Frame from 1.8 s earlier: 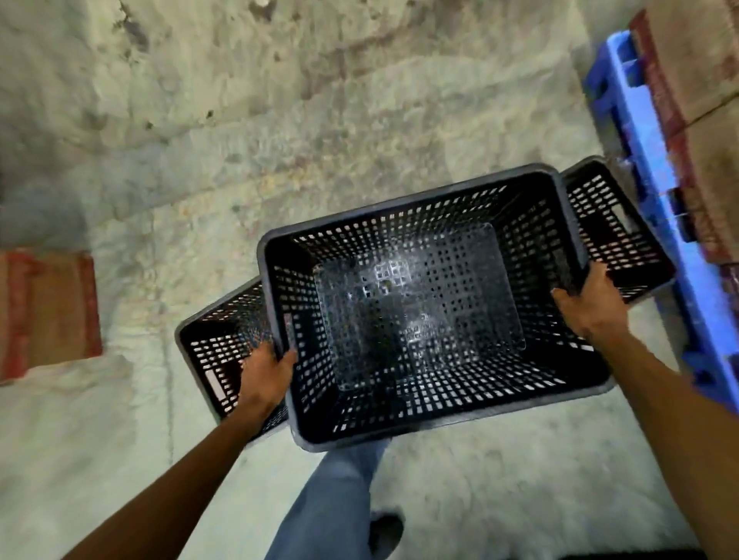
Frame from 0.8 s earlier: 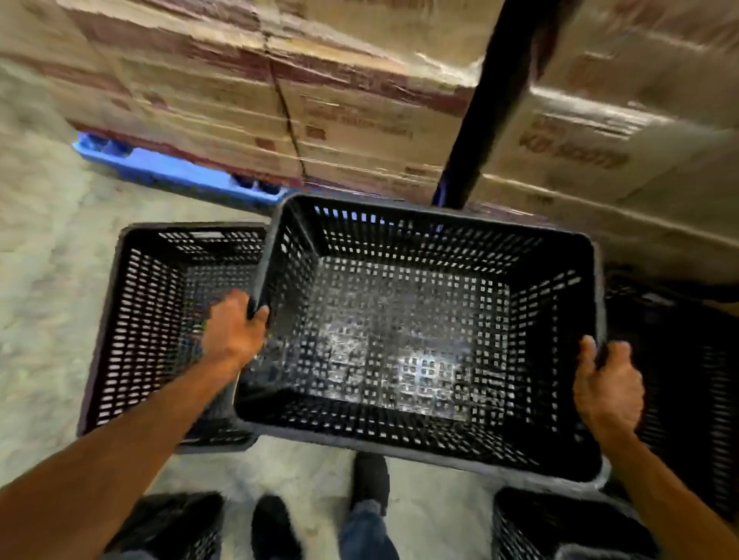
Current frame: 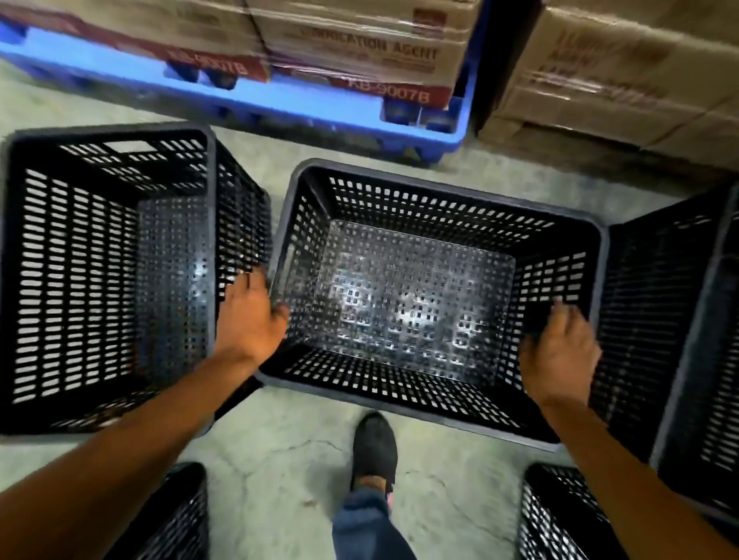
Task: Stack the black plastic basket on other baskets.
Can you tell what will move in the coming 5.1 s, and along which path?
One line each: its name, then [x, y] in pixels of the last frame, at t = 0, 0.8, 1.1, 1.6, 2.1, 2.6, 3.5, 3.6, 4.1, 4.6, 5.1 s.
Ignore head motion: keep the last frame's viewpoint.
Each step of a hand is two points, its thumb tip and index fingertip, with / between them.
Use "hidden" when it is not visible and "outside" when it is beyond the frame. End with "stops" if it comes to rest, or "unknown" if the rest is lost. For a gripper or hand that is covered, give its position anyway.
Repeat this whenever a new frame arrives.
black plastic basket: [427, 300] [372, 363] stops
black plastic basket: [167, 520] [167, 520] [176, 516] [43, 555] outside [420, 256] [446, 242] [452, 246] [462, 272] [464, 296] [465, 321]
left hand: [282, 306]/[261, 276] outside outside outside unknown
right hand: [527, 348]/[560, 313] outside outside/[16, 548] outside unknown

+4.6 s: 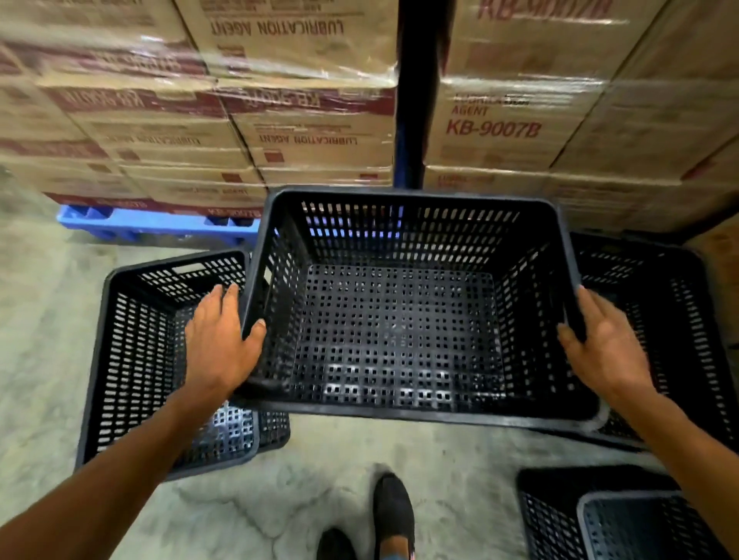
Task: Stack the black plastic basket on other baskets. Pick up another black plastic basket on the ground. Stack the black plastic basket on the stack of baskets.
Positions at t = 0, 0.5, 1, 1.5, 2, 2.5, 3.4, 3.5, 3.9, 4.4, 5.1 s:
black plastic basket: [410, 309] [411, 320] [415, 314] [404, 427] stops
black plastic basket: [618, 517] [618, 517] [618, 517] [618, 517] [618, 517] outside hidden hidden hidden [384, 261] [417, 226]
left hand: [260, 323]/[229, 289] [283, 262]/[253, 229] [249, 345]/[248, 289] [549, 505]/[549, 446] outside/[633, 518] [609, 532]/[593, 495] unknown
right hand: [563, 325]/[584, 287] [532, 269]/[558, 239] [543, 332]/[564, 287] outside outside outside unknown

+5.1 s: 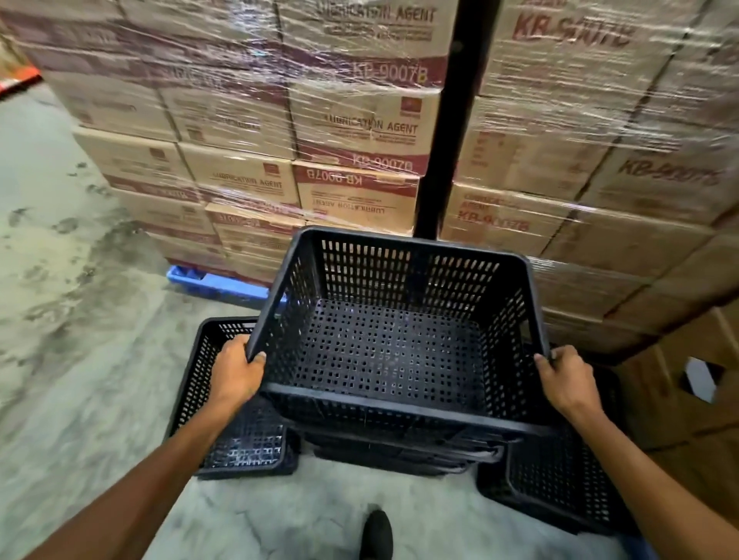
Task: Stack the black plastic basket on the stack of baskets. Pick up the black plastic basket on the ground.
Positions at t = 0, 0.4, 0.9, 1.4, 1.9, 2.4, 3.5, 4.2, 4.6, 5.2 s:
black plastic basket: [398, 337] [401, 345] [399, 355] [406, 350] [412, 351] [410, 346] outside stops
black plastic basket: [231, 410] [231, 410] [231, 410] [231, 410] [231, 410] [231, 410] [231, 410] [235, 391] [165, 418] outside
left hand: [263, 354]/[256, 350] [267, 367]/[261, 342] [261, 358]/[262, 325] [265, 367]/[263, 340] [313, 278]/[287, 242] [290, 346]/[271, 312] [56, 463]/[55, 458] [197, 469]/[201, 463] [59, 522]/[65, 534] outside
right hand: [537, 358]/[552, 363] [549, 396]/[556, 393] [545, 420]/[556, 422] [544, 393]/[550, 387] [553, 316]/[582, 292] [526, 376]/[554, 351] [165, 358]/[175, 340] [248, 331]/[254, 314] [187, 329]/[198, 319] outside

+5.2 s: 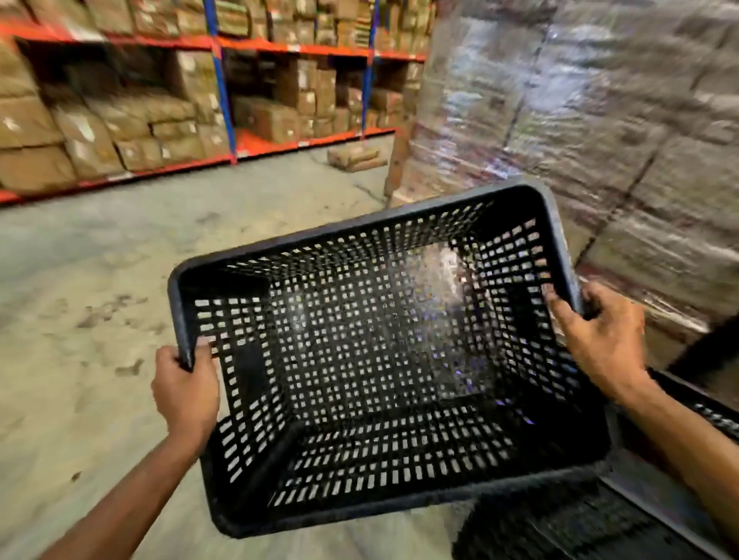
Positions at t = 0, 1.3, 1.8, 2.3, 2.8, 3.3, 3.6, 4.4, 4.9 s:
black plastic basket: [393, 352] outside outside outside outside outside outside outside outside
left hand: [200, 336]/[195, 357] [665, 370]/[673, 366] [700, 348]/[694, 354] [695, 329]/[678, 331] [685, 334]/[665, 335] [679, 330]/[658, 323] [674, 328]/[652, 321] outside/[724, 275] outside
right hand: [552, 291]/[575, 318] outside outside outside outside outside outside outside outside

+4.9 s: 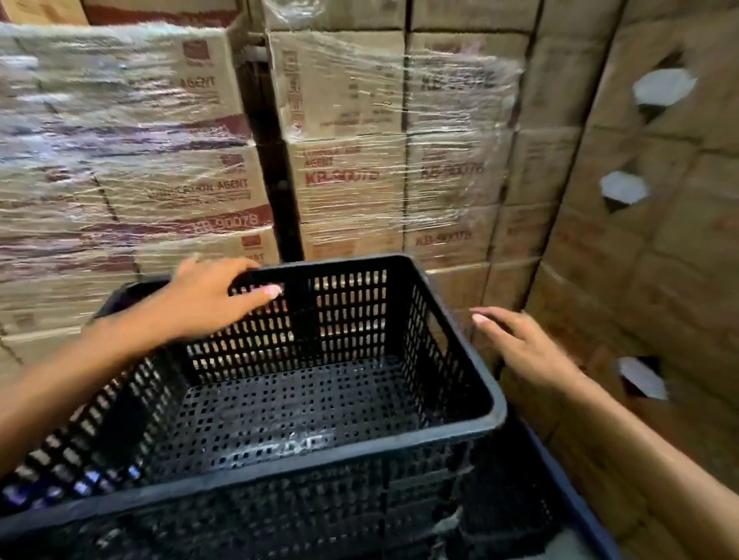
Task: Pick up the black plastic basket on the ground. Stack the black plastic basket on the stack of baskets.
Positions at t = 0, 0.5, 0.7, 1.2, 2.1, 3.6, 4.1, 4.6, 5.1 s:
black plastic basket: [508, 491] [508, 491] [508, 491] [509, 468] outside hidden hidden [249, 228] [245, 291]
left hand: [282, 289]/[267, 270] [666, 333]/[641, 325] [609, 457]/[597, 461] [489, 547]/[479, 520] outside unknown
right hand: [472, 320]/[461, 315] [636, 477]/[643, 499] outside [524, 515]/[518, 544] outside unknown

